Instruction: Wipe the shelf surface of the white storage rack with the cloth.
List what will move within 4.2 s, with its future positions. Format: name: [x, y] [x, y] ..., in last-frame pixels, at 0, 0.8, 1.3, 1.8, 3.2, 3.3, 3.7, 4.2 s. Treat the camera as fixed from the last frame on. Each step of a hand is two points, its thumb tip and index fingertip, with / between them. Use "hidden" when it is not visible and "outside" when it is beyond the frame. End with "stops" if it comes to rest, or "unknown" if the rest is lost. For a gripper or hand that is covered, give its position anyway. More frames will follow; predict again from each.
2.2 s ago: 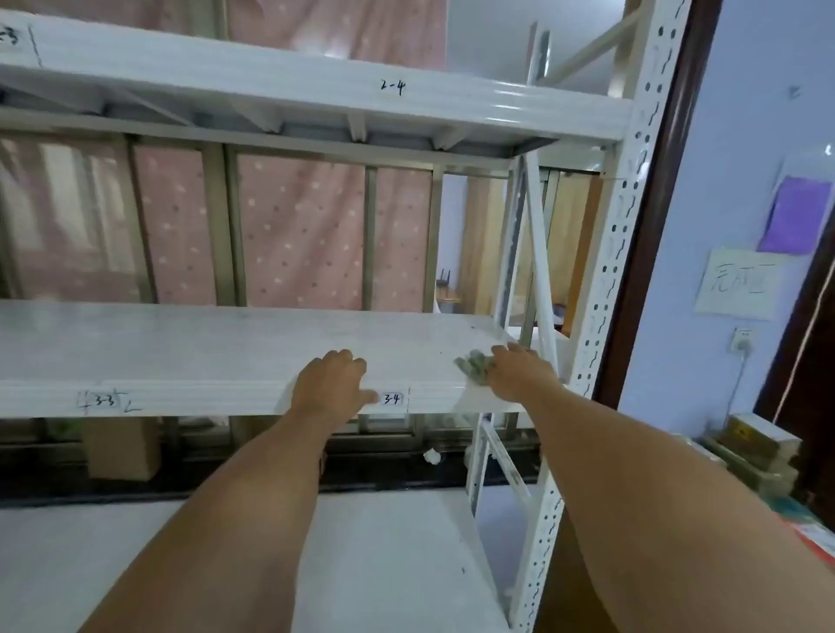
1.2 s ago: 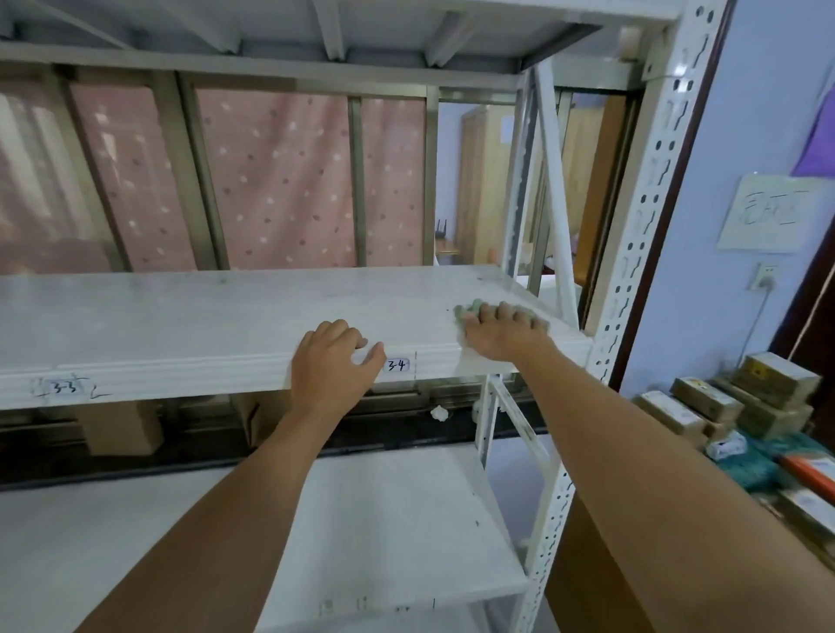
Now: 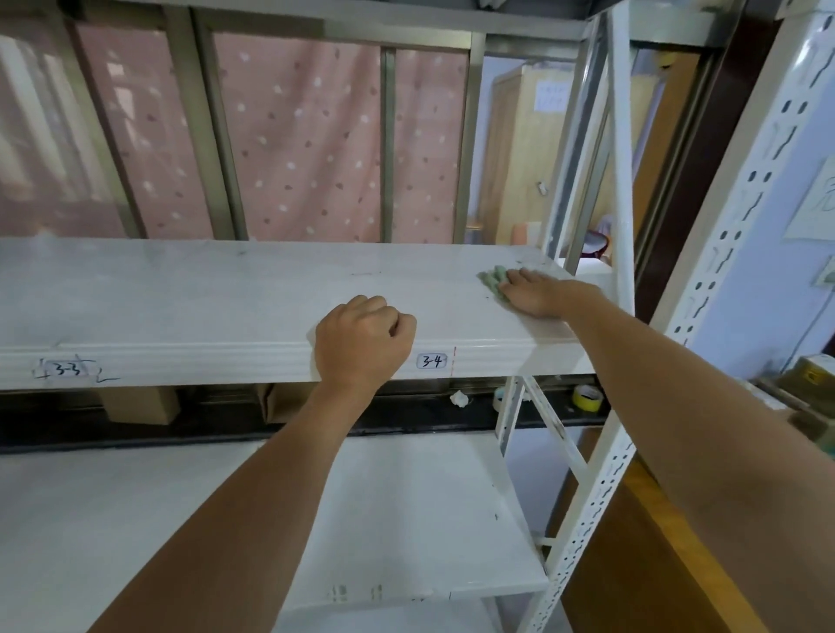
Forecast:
green cloth: [498, 285] [545, 282] [524, 262] [459, 268] [483, 255] [462, 254] [413, 291] [423, 262]
left hand: [382, 318]/[379, 345] [394, 288]/[383, 312] [404, 285]/[384, 309] [398, 275]/[379, 305] [396, 293]/[386, 312] [392, 297]/[383, 315] [391, 296]/[380, 312] [306, 313]/[290, 340]
right hand: [501, 282]/[518, 273] [546, 270]/[565, 276] [524, 241]/[541, 246] [448, 246]/[470, 281] [477, 248]/[482, 264] [456, 246]/[459, 260] [390, 284]/[378, 279] [424, 253]/[422, 266]

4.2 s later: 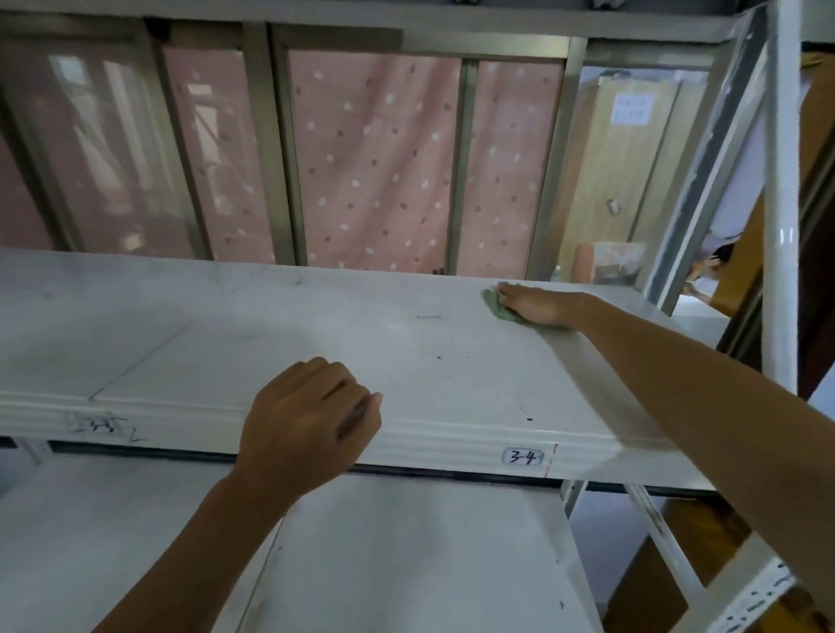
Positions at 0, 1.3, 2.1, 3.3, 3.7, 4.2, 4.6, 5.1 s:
green cloth: [501, 305] [378, 297] [279, 285] [138, 374] [233, 366] [240, 373] [183, 386] [365, 360]
left hand: [367, 379]/[345, 412] [267, 360]/[242, 393] [230, 355]/[195, 391] [50, 332]/[73, 368] [197, 355]/[198, 362] [168, 371]/[178, 365] [126, 377]/[146, 341] [283, 361]/[299, 356]
right hand: [503, 296]/[499, 310] [375, 293]/[374, 311] [276, 272]/[283, 276] [136, 355]/[138, 350] [241, 362]/[263, 349] [229, 342]/[262, 338] [176, 334]/[194, 325] [391, 335]/[393, 336]

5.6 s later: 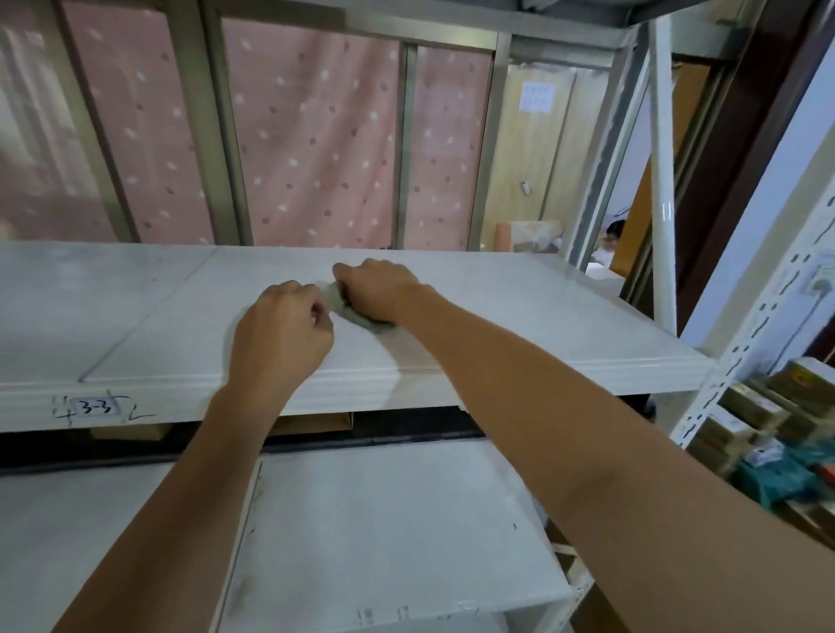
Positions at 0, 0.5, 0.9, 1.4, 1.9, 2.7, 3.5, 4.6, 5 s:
green cloth: [347, 308] [517, 290] [482, 345] [486, 338] [142, 373] [248, 358] [629, 332] [578, 285] [440, 313]
left hand: [313, 313]/[321, 316] [340, 318]/[343, 305] [357, 309]/[365, 310] [282, 313]/[290, 321] [30, 336]/[62, 335] [169, 286]/[188, 289] [473, 329]/[482, 335] [432, 304]/[419, 328] [417, 303]/[404, 327]
right hand: [352, 287]/[352, 281] [516, 269]/[512, 272] [485, 316]/[480, 319] [501, 313]/[509, 314] [150, 340]/[152, 328] [230, 320]/[262, 317] [647, 311]/[638, 304] [594, 277]/[590, 273] [440, 301]/[441, 293]

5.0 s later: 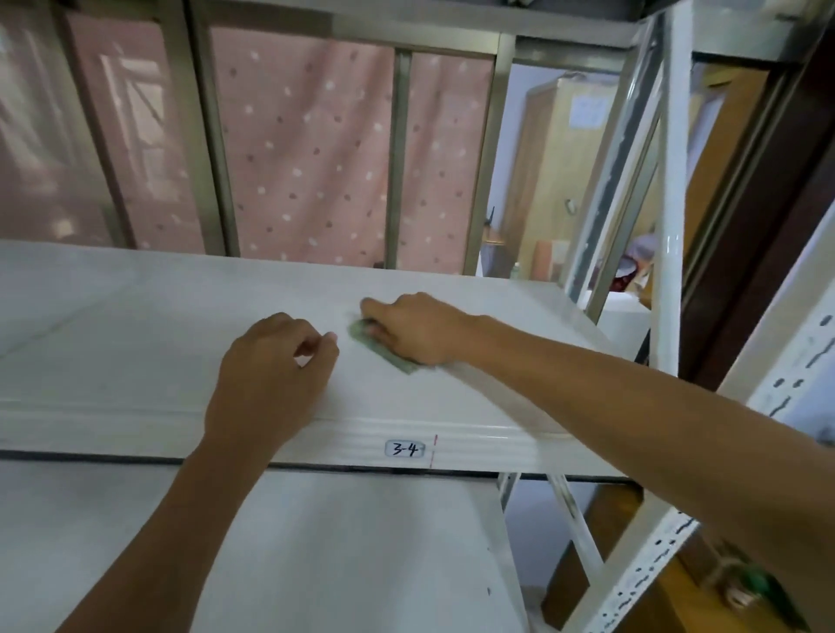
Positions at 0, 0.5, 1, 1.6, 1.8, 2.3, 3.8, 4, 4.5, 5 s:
green cloth: [380, 345] [517, 300] [352, 317] [405, 282] [312, 321] [278, 278] [142, 393] [234, 422] [536, 399] [419, 349]
left hand: [322, 336]/[309, 363] [336, 357]/[320, 373] [334, 352]/[314, 371] [337, 342]/[315, 369] [270, 331]/[248, 357] [89, 313]/[69, 345] [57, 271]/[117, 328] [164, 272]/[206, 329] [338, 332]/[320, 363] [214, 355]/[190, 387]
right hand: [380, 331]/[384, 322] [524, 284]/[532, 284] [344, 301]/[357, 301] [398, 269]/[403, 262] [296, 309]/[304, 304] [271, 265]/[283, 264] [125, 402]/[146, 381] [217, 415]/[238, 407] [529, 360]/[551, 369] [429, 333]/[443, 339]

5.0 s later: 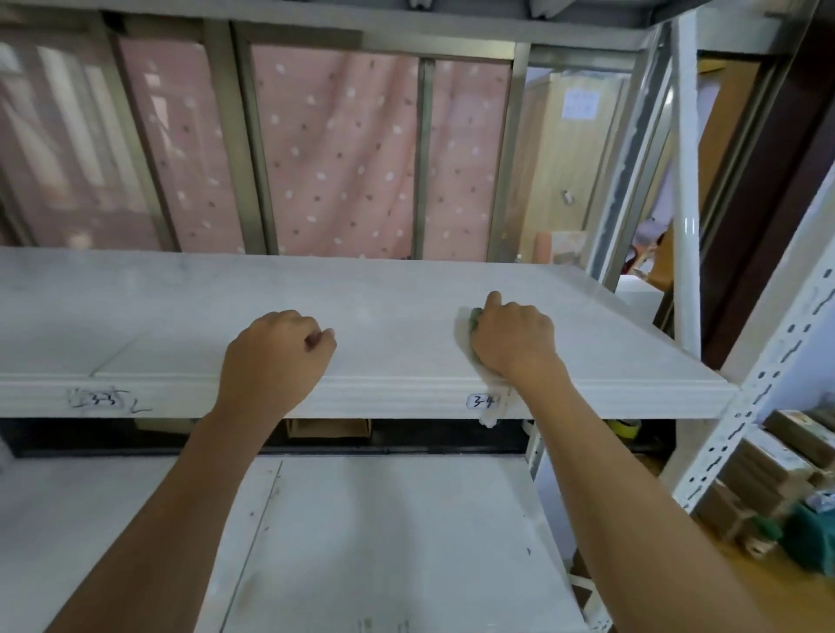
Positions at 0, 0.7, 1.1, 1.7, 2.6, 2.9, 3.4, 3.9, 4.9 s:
green cloth: [478, 324] [231, 365] [601, 342] [645, 371] [649, 359] [618, 362] [643, 371] [608, 381] [242, 394]
left hand: [318, 332]/[299, 360] [125, 323]/[110, 373] [314, 376]/[318, 382] [460, 379]/[453, 390] [419, 367]/[408, 383] [421, 366]/[411, 385] [397, 378]/[391, 393] [398, 382]/[392, 394] [221, 361]/[238, 360]
right hand: [487, 309]/[497, 314] [210, 327]/[234, 329] [625, 321]/[642, 322] [685, 360]/[690, 356] [681, 360]/[699, 350] [650, 356]/[669, 348] [676, 372]/[689, 364] [640, 364]/[649, 365] [263, 370]/[270, 370]

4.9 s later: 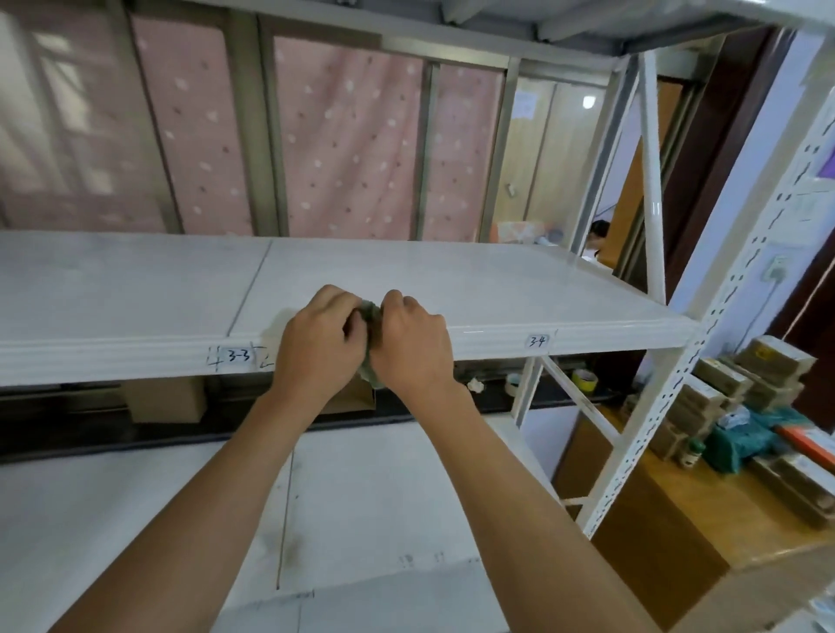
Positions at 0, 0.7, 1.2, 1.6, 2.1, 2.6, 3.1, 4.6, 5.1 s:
green cloth: [370, 342] [239, 336] [249, 319] [198, 332] [265, 309] [97, 321] [230, 313] hidden [276, 249]
left hand: [353, 315]/[364, 314] [84, 310]/[125, 309] [123, 351]/[131, 350] [64, 340]/[83, 328] [62, 324]/[41, 334] outside outside [75, 301]/[54, 319] [81, 312]/[54, 330]
right hand: [384, 322]/[393, 321] [248, 301]/[245, 296] [242, 297]/[280, 310] [180, 313]/[190, 299] [249, 265]/[282, 267] [86, 288]/[116, 294] [219, 281]/[244, 280] [60, 291]/[55, 285] [262, 231]/[282, 227]

